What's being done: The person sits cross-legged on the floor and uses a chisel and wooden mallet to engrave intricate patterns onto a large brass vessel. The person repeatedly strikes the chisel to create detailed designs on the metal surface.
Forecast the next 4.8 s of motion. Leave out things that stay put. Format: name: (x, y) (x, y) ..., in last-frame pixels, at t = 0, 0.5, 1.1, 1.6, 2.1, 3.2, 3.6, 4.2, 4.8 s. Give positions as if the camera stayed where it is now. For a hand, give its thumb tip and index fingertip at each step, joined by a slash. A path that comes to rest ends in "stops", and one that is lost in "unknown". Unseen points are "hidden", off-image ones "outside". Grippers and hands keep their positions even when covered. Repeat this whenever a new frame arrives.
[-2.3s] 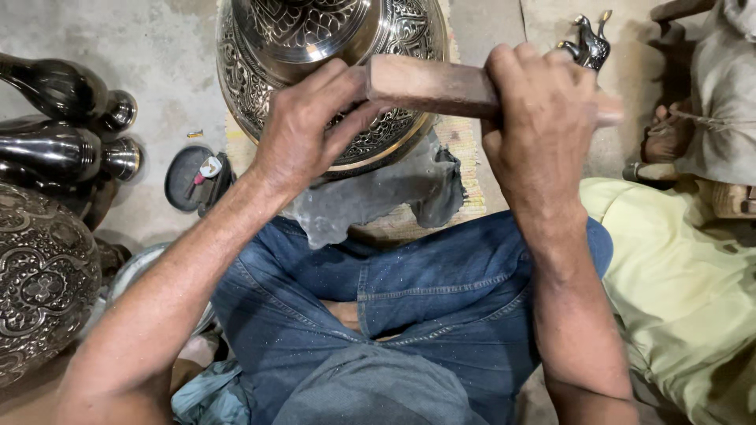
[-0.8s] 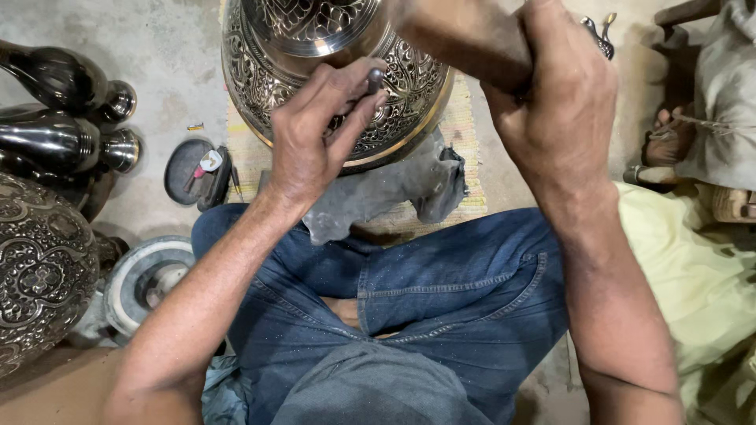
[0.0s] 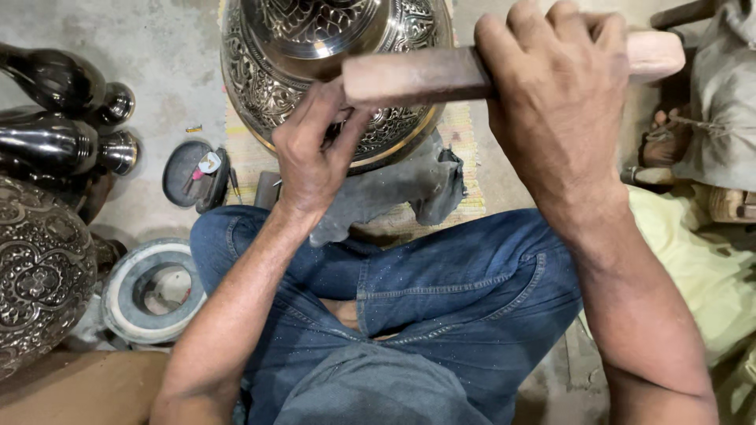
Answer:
wooden mallet stick: (510, 68) (489, 65) (507, 68) (500, 67) (482, 69) (498, 74) (503, 77) (514, 78) (468, 76)
small metal chisel: (340, 116) (331, 129) (333, 134) (329, 137) (330, 136) (330, 146) stops
left hand: (371, 105)/(357, 74) (364, 103)/(350, 80) (362, 112)/(350, 90) (362, 109)/(346, 88) (359, 111)/(348, 97) (362, 122)/(343, 105) (359, 123)/(339, 99) (364, 125)/(330, 100) (361, 128)/(332, 104)
right hand: (515, 72)/(507, 44) (501, 71)/(498, 42) (499, 64)/(493, 50) (511, 66)/(501, 50) (499, 70)/(494, 57) (497, 66)/(486, 47) (491, 68)/(497, 59) (485, 71)/(491, 65) (486, 68)/(493, 66)

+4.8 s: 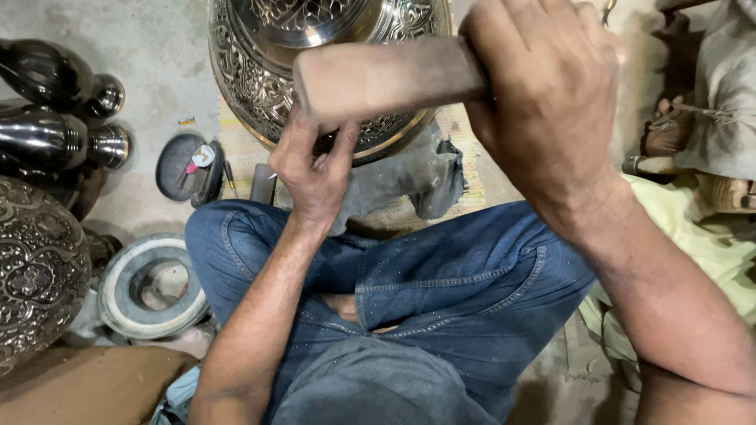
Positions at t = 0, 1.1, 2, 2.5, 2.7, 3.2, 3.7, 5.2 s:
wooden mallet stick: (467, 68) (494, 68) (482, 77) (512, 19) (501, 79) (473, 10) outside (482, 104)
small metal chisel: (325, 141) (333, 125) (335, 115) (101, 96) (126, 45) (149, 78) (140, 124) (404, 105)
large engraved brass vase with gold bands: (328, 35) (328, 35) (328, 35) (328, 35) (328, 35) (314, 3) (318, 0) (315, 35)
left hand: (355, 122)/(324, 97) (366, 109)/(355, 82) (367, 118)/(355, 86) (119, 99)/(109, 86) (134, 40)/(145, 38) (155, 72)/(144, 60) (144, 111)/(153, 119) (396, 127)/(407, 94)
right hand: (486, 60)/(492, 58) (503, 69)/(492, 39) (506, 81)/(502, 56) (445, 34)/(484, 1) (478, 59)/(476, 68) outside/(445, 6) outside (468, 110)/(488, 84)

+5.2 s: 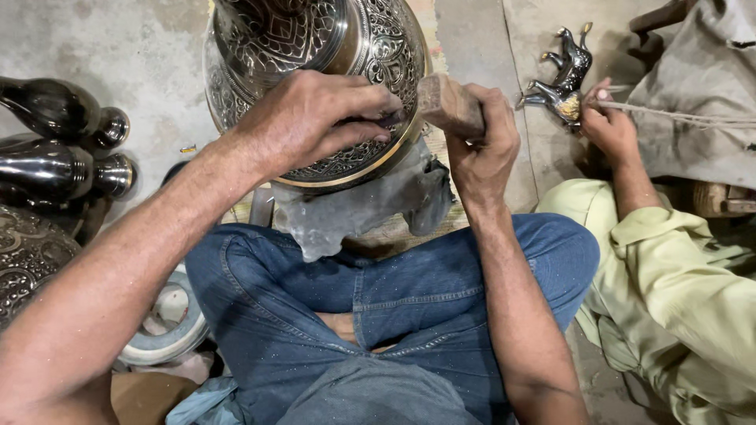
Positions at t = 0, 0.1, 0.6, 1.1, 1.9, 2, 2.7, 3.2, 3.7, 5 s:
wooden mallet stick: (463, 113) (468, 117) (458, 128) (494, 116) (492, 117) (460, 126) (491, 117) (488, 112) (456, 127) (495, 109)
right hand: (451, 120)/(466, 95) (451, 114)/(469, 99) (460, 110)/(465, 109) (456, 100)/(470, 99) (460, 106)/(496, 112) (473, 104)/(472, 109) (464, 106)/(490, 93) (459, 114)/(471, 110) (462, 123)/(465, 117) (463, 106)/(487, 93)

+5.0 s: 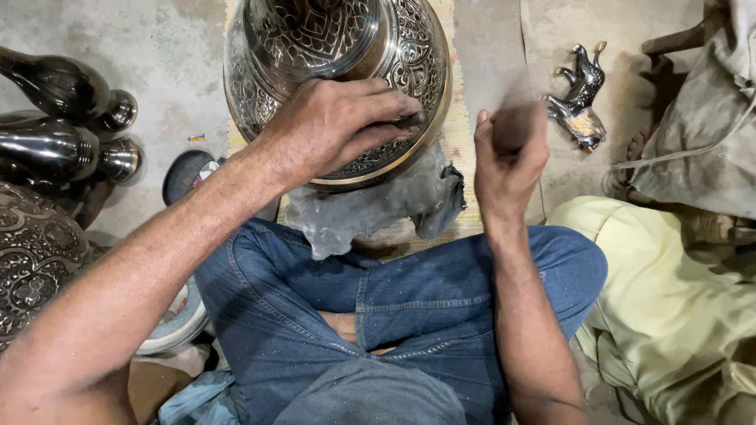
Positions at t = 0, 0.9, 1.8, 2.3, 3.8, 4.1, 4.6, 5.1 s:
wooden mallet stick: (515, 120) (510, 108) (501, 102) (478, 119) (490, 101) (491, 96) (485, 77) (468, 82)
small metal chisel: (408, 119) (402, 119) (401, 110) (372, 121) (356, 122) (355, 128) (368, 112) (343, 119)
left hand: (401, 139)/(411, 106) (396, 138)/(406, 105) (395, 132)/(400, 99) (384, 137)/(388, 101) (378, 130)/(378, 97) (378, 125)/(374, 102) (377, 129)/(369, 101) (366, 126)/(349, 99)
right hand: (484, 115)/(509, 105) (483, 122)/(504, 115) (492, 122)/(512, 111) (487, 123)/(489, 108) (496, 113)/(497, 89) (499, 91)/(499, 78) (470, 73)/(502, 64) (477, 84)/(488, 56)

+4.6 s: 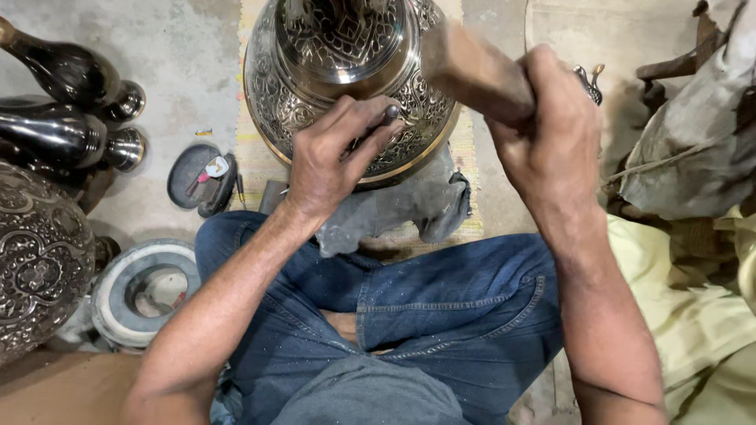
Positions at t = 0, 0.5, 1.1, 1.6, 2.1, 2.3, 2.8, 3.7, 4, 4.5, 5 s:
wooden mallet stick: (502, 90) (483, 94) (493, 85) (470, 116) (400, 262) (390, 275) (364, 276) (503, 79) (493, 49) (511, 61) (515, 76)
small metal chisel: (385, 117) (360, 122) (351, 155) (330, 141) (253, 237) (266, 228) (248, 224) (360, 103) (362, 98) (372, 102) (372, 111)
left hand: (392, 134)/(387, 106) (381, 131)/(367, 103) (381, 132)/(364, 111) (356, 139)/(342, 118) (272, 226)/(261, 214) (286, 224)/(273, 213) (265, 219)/(250, 207) (385, 109)/(371, 70) (387, 111)/(378, 78) (390, 111)/(382, 76) (392, 117)/(383, 85)
right hand: (487, 85)/(519, 78) (491, 96)/(504, 70) (490, 83)/(482, 53) (470, 132)/(479, 98) (410, 277)/(400, 245) (393, 305)/(386, 278) (393, 274)/(403, 257) (491, 135)/(523, 61) (488, 75)/(496, 10) (494, 80)/(517, 39) (517, 93)/(520, 57)

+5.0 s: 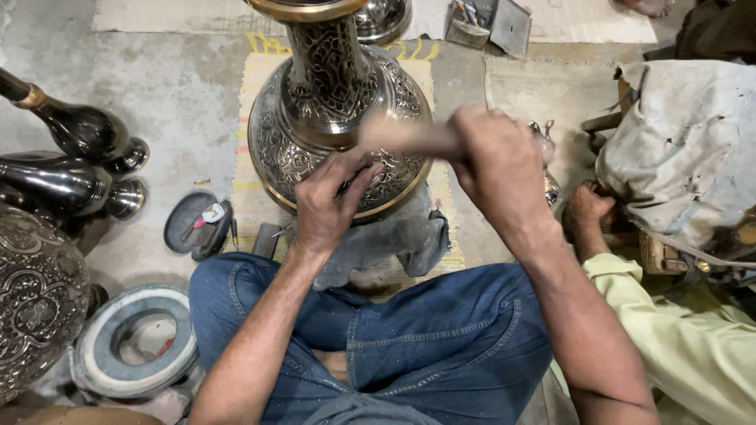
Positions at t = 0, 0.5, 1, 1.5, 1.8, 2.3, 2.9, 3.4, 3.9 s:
small metal chisel: (357, 169) (340, 191) (339, 196) (340, 189) (339, 194) (339, 195) (339, 195) (338, 200) (338, 203)
left hand: (372, 173)/(365, 151) (364, 172)/(356, 155) (363, 177)/(351, 162) (361, 176)/(350, 161) (362, 177)/(351, 163) (362, 177)/(351, 164) stops
right hand: (458, 153)/(456, 130) (450, 150)/(449, 120) (444, 134)/(446, 119) (445, 140)/(449, 118) (445, 136)/(447, 122) (447, 139)/(448, 124) (445, 142)/(446, 125) (444, 142)/(441, 125) (449, 136)/(448, 123)

